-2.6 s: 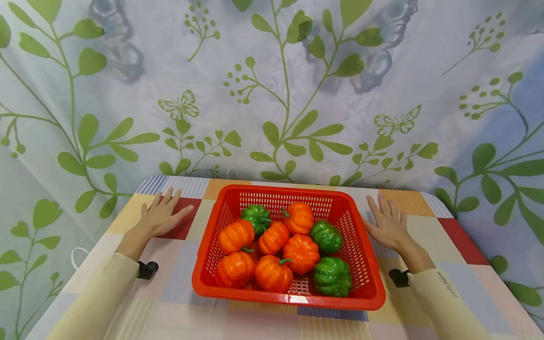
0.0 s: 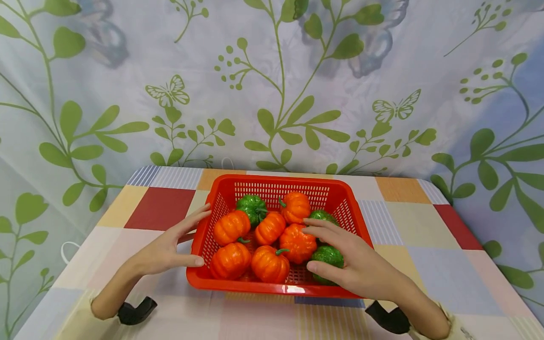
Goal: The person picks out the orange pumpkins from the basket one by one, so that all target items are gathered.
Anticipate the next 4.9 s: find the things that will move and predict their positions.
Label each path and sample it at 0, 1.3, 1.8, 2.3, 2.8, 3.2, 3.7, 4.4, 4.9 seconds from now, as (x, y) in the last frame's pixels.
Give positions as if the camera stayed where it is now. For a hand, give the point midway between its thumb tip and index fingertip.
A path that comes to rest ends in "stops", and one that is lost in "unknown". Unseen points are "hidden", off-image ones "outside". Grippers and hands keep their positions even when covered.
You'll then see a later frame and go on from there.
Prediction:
orange toy pumpkin: (270, 264) (270, 264) (271, 263) (270, 263) (269, 263) (269, 261) (270, 260) (275, 255) (292, 244)
right hand: (307, 248) (268, 261) (269, 258) (269, 260) (268, 260) (269, 258) (270, 256) (275, 249) (294, 240)

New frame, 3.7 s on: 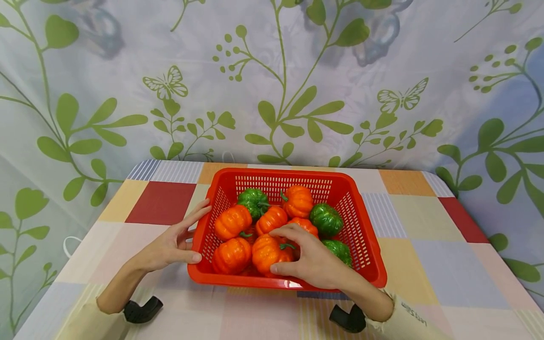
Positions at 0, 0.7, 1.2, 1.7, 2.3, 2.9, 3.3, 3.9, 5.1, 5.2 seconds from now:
orange toy pumpkin: (272, 255) (277, 250) (294, 239) (304, 241) (323, 241) (359, 245) (383, 239) (399, 227) (387, 214) (387, 215)
right hand: (272, 252) (277, 245) (296, 236) (306, 239) (326, 239) (361, 242) (388, 236) (408, 221) (393, 208) (393, 209)

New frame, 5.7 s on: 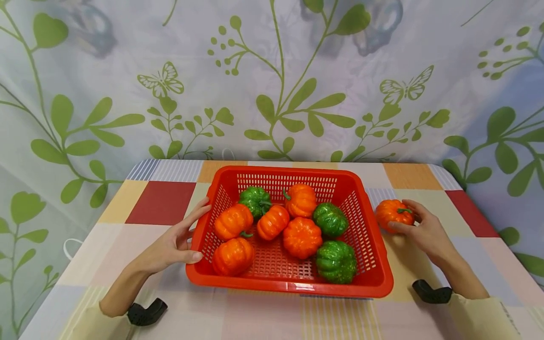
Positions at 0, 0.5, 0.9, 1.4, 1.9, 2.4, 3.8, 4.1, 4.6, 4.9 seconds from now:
orange toy pumpkin: (303, 238) (303, 238) (303, 238) (303, 238) (303, 238) (303, 238) (301, 238) (300, 241) (291, 257) (291, 257)
right hand: (400, 211) (400, 212) (399, 212) (404, 213) (407, 206) (376, 222) (306, 237) (305, 236) (300, 250) (299, 251)

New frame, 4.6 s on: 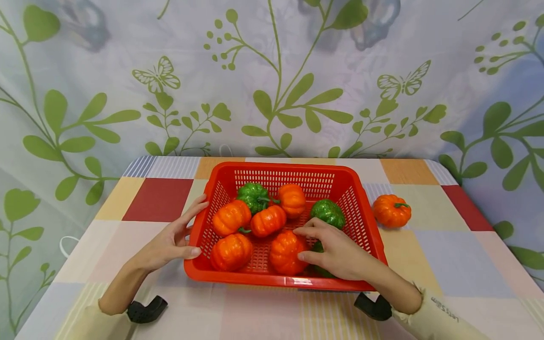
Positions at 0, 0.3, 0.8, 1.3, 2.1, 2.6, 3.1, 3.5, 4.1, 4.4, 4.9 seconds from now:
orange toy pumpkin: (289, 253) (289, 253) (289, 255) (289, 250) (296, 235) (296, 229) (302, 226) (312, 222) (329, 221) (335, 221) (344, 219)
right hand: (298, 245) (297, 246) (297, 249) (297, 244) (304, 234) (309, 231) (310, 229) (321, 224) (341, 214) (343, 221) (352, 221)

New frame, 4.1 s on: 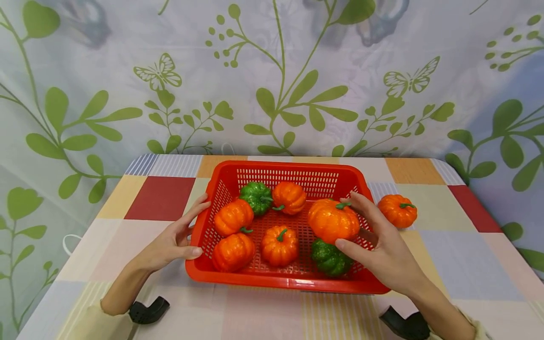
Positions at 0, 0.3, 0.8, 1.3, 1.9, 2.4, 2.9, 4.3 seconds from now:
orange toy pumpkin: (333, 222) (339, 222) (349, 220) (370, 226) (405, 215) (427, 208) (442, 204) (436, 214)
right hand: (346, 216) (347, 222) (357, 223) (374, 226) (406, 218) (431, 207) (448, 201) (444, 212)

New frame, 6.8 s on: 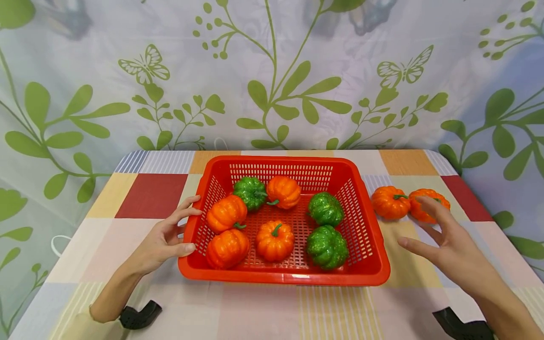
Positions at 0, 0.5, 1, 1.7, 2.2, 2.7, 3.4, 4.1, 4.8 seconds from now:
right hand: (413, 217) (362, 228) (319, 234) (283, 234) (279, 235) (276, 242) (278, 244) (280, 241) (280, 238)

